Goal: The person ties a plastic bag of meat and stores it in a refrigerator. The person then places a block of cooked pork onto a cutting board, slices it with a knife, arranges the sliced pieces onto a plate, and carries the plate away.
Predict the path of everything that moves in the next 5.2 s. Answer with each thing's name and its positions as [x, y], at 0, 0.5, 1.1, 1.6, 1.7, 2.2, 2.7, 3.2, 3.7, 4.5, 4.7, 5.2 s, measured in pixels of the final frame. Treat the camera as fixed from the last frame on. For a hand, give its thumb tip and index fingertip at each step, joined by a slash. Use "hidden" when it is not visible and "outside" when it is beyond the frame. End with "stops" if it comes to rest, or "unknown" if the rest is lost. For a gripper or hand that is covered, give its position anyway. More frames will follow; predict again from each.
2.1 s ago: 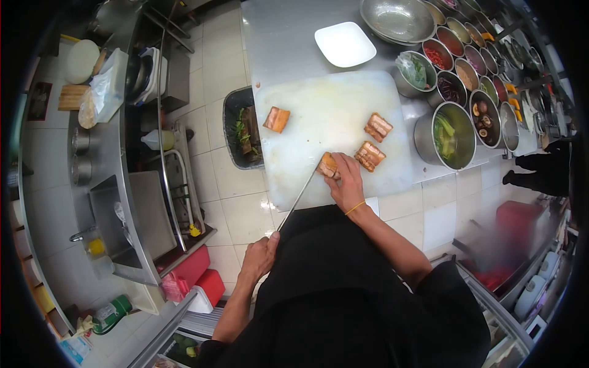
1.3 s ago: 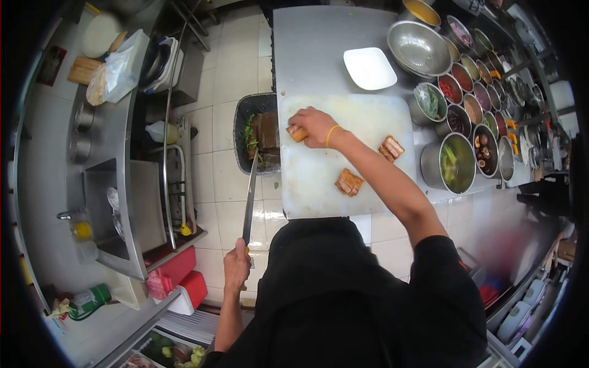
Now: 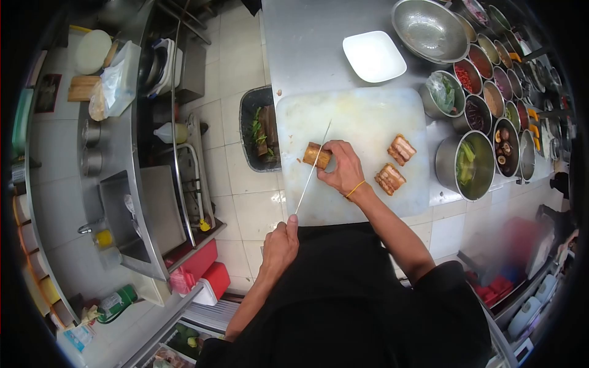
yellow-handled knife: [306, 187] [310, 175] [300, 175] [295, 195] [295, 196] [300, 182] [295, 182] [308, 190] [306, 196] [316, 198] [358, 192] [532, 211]
left hand: [293, 216]/[289, 234] [299, 205]/[294, 221] [289, 208]/[289, 226] [283, 230]/[280, 246] [285, 226]/[282, 242] [289, 212]/[287, 229] [288, 213]/[288, 229] [296, 226]/[292, 242] [302, 221]/[297, 235] [315, 233]/[292, 237] [359, 240]/[341, 234] [556, 229]/[558, 214]
right hand: [323, 168]/[326, 148] [323, 167]/[325, 148] [320, 166]/[325, 145] [316, 164]/[319, 144] [316, 165]/[317, 145] [314, 164]/[316, 146] [325, 168]/[328, 145] [328, 168]/[331, 148] [327, 167]/[329, 150] [356, 214]/[365, 204] [411, 221]/[419, 212] [520, 223]/[519, 218]

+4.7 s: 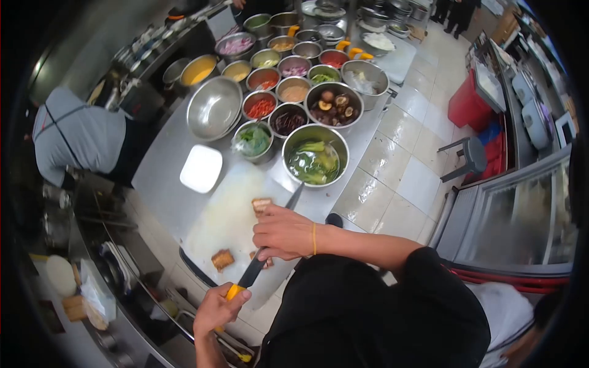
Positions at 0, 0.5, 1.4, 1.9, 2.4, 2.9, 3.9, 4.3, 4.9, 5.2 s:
yellow-handled knife: [258, 261] [408, 97] [399, 61] hidden hidden hidden [394, 74] stops
cooked pork block: [223, 259] [223, 259] [223, 259] [222, 260] [221, 260] [241, 257] [266, 255] [274, 241] [257, 222] [257, 217]
cooked pork block: [264, 261] [264, 261] [264, 261] [264, 261] [264, 261] [264, 261] [266, 245] [274, 232] [258, 215] [259, 211]
cooked pork block: [273, 231] [273, 231] [273, 231] [273, 231] [273, 231] [273, 231] [273, 231] [274, 225] [258, 208] [258, 205]
left hand: [250, 295]/[242, 299] [409, 87]/[402, 73] [399, 66]/[395, 65] [246, 148]/[240, 150] [212, 269]/[209, 267] [235, 265]/[232, 260] [260, 262]/[258, 250] [268, 245]/[265, 234] [254, 230]/[248, 214] [254, 225]/[248, 212]
right hand: [264, 258]/[266, 248] [402, 127]/[398, 125] [424, 164]/[423, 164] [362, 151]/[355, 148] [234, 254]/[235, 247] [249, 258]/[254, 253] [273, 257]/[276, 244] [281, 241]/[286, 230] [266, 226]/[270, 211] [267, 222]/[272, 209]

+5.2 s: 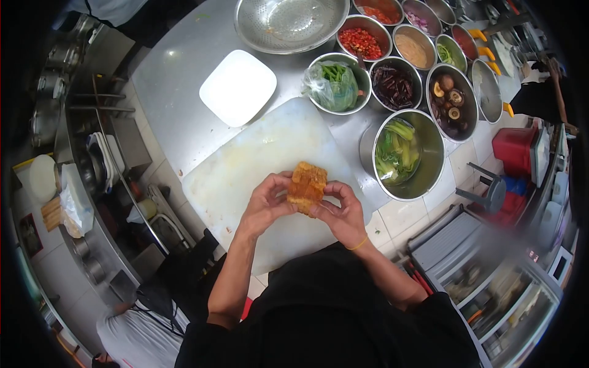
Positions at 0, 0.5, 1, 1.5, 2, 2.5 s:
cooked pork block: [304, 198] [273, 171] [229, 102] [235, 103] [233, 106] [269, 87]
cooked pork block: [306, 188] [276, 158] [231, 93] [235, 93] [223, 95] [222, 72]
cooked pork block: [308, 178] [277, 145] [228, 86] [229, 85] [214, 88] [212, 58]
cooked pork block: [311, 168] [280, 134] [228, 78] [225, 77] [205, 81] [195, 44]
white square plate: [237, 87] [237, 87] [237, 87] [238, 88] [221, 89] [222, 58]
left hand: [297, 208]/[293, 187] [274, 185]/[253, 157] [240, 111]/[200, 76] [225, 119]/[208, 111] [214, 119]/[209, 108] [207, 107]/[200, 93]
right hand: [312, 208]/[322, 188] [288, 179]/[299, 140] [241, 101]/[231, 61] [262, 127]/[251, 72] [421, 227]/[427, 218] [470, 209]/[471, 209]

